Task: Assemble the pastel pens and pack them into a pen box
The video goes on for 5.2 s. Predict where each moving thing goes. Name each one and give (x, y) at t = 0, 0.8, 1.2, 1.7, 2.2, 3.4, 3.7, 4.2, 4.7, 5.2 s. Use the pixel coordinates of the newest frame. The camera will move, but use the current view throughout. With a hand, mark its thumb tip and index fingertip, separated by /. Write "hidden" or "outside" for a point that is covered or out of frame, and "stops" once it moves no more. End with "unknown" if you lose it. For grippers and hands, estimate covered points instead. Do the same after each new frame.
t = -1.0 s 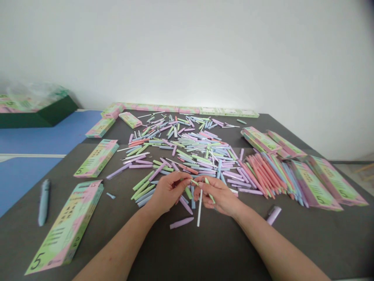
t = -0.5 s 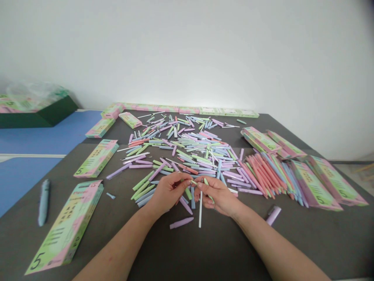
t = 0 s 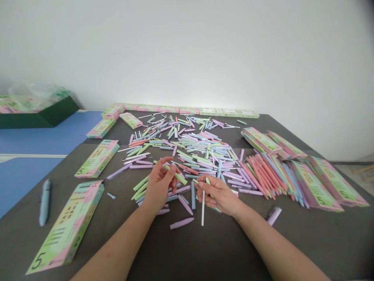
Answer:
green pen barrel: (176, 175) (183, 178) (184, 178) (185, 178) (186, 179) (191, 183) (194, 179) (192, 177) (197, 180) (200, 183)
white ink refill: (203, 207) (200, 208) (199, 208) (197, 208) (197, 207) (205, 203) (206, 196) (216, 169) (215, 170) (213, 173)
green pen grip section: (209, 186) (207, 190) (211, 193) (210, 192) (210, 192) (213, 186) (218, 185) (232, 174) (234, 174) (227, 176)
left hand: (178, 168)/(175, 160) (185, 172)/(180, 173) (186, 173)/(180, 174) (186, 173)/(181, 175) (186, 173)/(181, 175) (191, 187)/(193, 186) (194, 185)/(195, 187) (193, 183)/(196, 181) (198, 187)/(198, 191) (198, 188)/(200, 192)
right hand: (199, 184)/(198, 185) (196, 186)/(195, 188) (198, 186)/(194, 185) (198, 186)/(193, 184) (198, 186)/(193, 184) (201, 182)/(200, 182) (207, 176)/(204, 176) (227, 161)/(226, 160) (230, 162)/(227, 162) (220, 165)/(216, 168)

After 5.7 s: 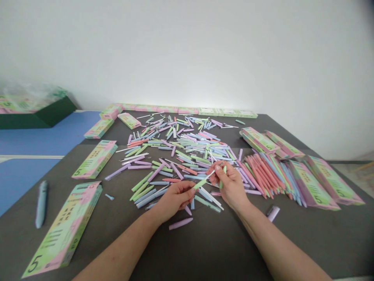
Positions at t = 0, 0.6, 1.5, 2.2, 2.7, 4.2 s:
green pen grip section: (223, 177) (221, 178) (235, 169) (231, 163) (233, 166) (224, 170)
left hand: (199, 191)/(197, 195) (199, 192)/(195, 195) (195, 190)/(195, 194) (193, 190)/(195, 193) (192, 189)/(193, 191) (195, 187)/(198, 187)
right hand: (216, 166)/(213, 170) (213, 166)/(212, 170) (234, 160)/(232, 164) (239, 156)/(234, 157) (231, 160)/(228, 162) (215, 167)/(213, 170)

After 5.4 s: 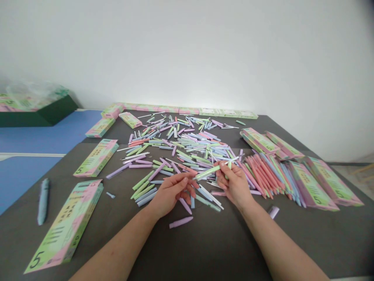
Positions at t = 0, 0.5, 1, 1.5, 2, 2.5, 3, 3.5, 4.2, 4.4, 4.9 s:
green pen barrel: (207, 173) (205, 175) (204, 177) (200, 181) (199, 183) (193, 189) hidden hidden hidden hidden hidden
white ink refill: (230, 161) (228, 162) (226, 163) (215, 171) (213, 173) (202, 182) (200, 181) (200, 182) (195, 187) hidden hidden
green pen grip section: (230, 166) (227, 167) (226, 169) (220, 173) (233, 168) (221, 172) (231, 165) (224, 165) (206, 178) (202, 182) (202, 182)
left hand: (191, 180)/(197, 177) (194, 184)/(197, 180) (195, 185)/(198, 180) (198, 188)/(197, 197) (199, 190)/(197, 199) (200, 191)/(204, 192) (199, 189)/(199, 197) (200, 190)/(197, 199) (197, 192)/(194, 197) stops
right hand: (220, 163)/(216, 167) (218, 165)/(214, 168) (216, 167)/(212, 168) (211, 174)/(204, 171) (222, 165)/(221, 167) (211, 172)/(211, 175) (235, 158)/(228, 162) (231, 160)/(224, 162) (209, 176)/(203, 177) (205, 178)/(200, 180) (204, 179)/(200, 181)

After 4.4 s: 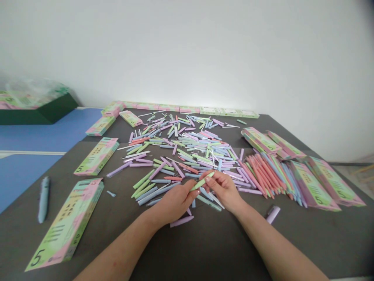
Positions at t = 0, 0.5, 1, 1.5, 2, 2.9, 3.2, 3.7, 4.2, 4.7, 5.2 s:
green pen barrel: hidden hidden hidden hidden hidden hidden hidden hidden hidden (193, 184) (185, 192)
white ink refill: hidden hidden hidden hidden hidden (196, 182) (200, 180) (200, 180) (199, 181) (205, 176) (219, 192)
green pen grip section: (203, 181) (202, 181) (202, 181) (204, 181) (203, 181) (210, 174) (228, 164) (220, 174) (217, 174) (225, 168) (220, 181)
left hand: (197, 192)/(197, 195) (196, 190)/(196, 194) (196, 191)/(197, 188) (194, 190)/(194, 192) (195, 191)/(190, 193) (193, 187)/(190, 195) (194, 186)/(189, 195) (194, 186)/(189, 194) (194, 189)/(192, 194) (193, 188)/(201, 181) (193, 180)/(196, 179)
right hand: (206, 177)/(201, 180) (205, 179)/(201, 180) (205, 179)/(200, 180) (208, 181)/(208, 179) (205, 181)/(206, 180) (214, 171)/(212, 170) (234, 157)/(231, 162) (218, 165)/(214, 171) (207, 175)/(203, 176) (217, 166)/(213, 169) (213, 167)/(213, 177)

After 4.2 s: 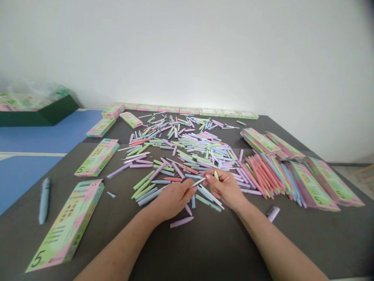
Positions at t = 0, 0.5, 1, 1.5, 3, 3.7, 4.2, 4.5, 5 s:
green pen barrel: hidden (193, 184) (185, 193) (183, 188) (201, 183) (204, 179) stops
white ink refill: (199, 182) (205, 177) (219, 192) hidden hidden (222, 199) stops
green pen grip section: (216, 175) (225, 169) (220, 181) (202, 198) (219, 186) (224, 178) (224, 172) (219, 175) (216, 176)
small green clicker piece: hidden hidden hidden hidden hidden hidden hidden (200, 195) (195, 189)
left hand: (194, 189)/(192, 195) (193, 188)/(200, 182) (193, 181)/(196, 180) (183, 173)/(181, 171) (193, 183)/(198, 184) (198, 190)/(203, 186) (202, 187)/(202, 194) (204, 190)/(202, 197) (196, 186)/(200, 188)
right hand: (207, 176)/(203, 177) (216, 167)/(213, 169) (213, 167)/(213, 178) (189, 205)/(189, 205) (207, 182)/(205, 177) (212, 173)/(208, 172) (213, 167)/(209, 171) (207, 171)/(205, 175) (204, 174)/(212, 183)

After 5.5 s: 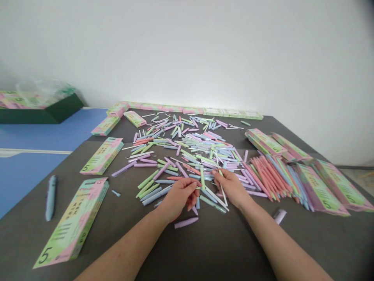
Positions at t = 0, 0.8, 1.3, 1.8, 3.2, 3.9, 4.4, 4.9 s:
white ink refill: (224, 194) (209, 187) (222, 185) hidden hidden (219, 200) (219, 204) (218, 205)
green pen grip section: (221, 173) (219, 180) (220, 173) (199, 154) (213, 174) (220, 176) (221, 180) (221, 181)
small green clicker piece: (198, 188) (193, 179) (189, 178) (188, 176) (183, 169) (192, 174) (191, 172) (189, 170)
green pen barrel: hidden hidden hidden hidden (196, 169) (204, 170) (205, 172) (203, 175)
left hand: (200, 184)/(202, 187) (197, 180)/(198, 178) (194, 177)/(195, 178) (192, 176)/(193, 176) (189, 170)/(189, 163) (195, 179)/(197, 169) (196, 180)/(196, 164) (193, 173)/(194, 166)
right hand: (212, 172)/(214, 178) (212, 177)/(211, 174) (214, 168)/(211, 168) (197, 156)/(196, 156) (200, 176)/(198, 176) (206, 178)/(206, 177) (209, 178)/(205, 176) (208, 178)/(202, 168)

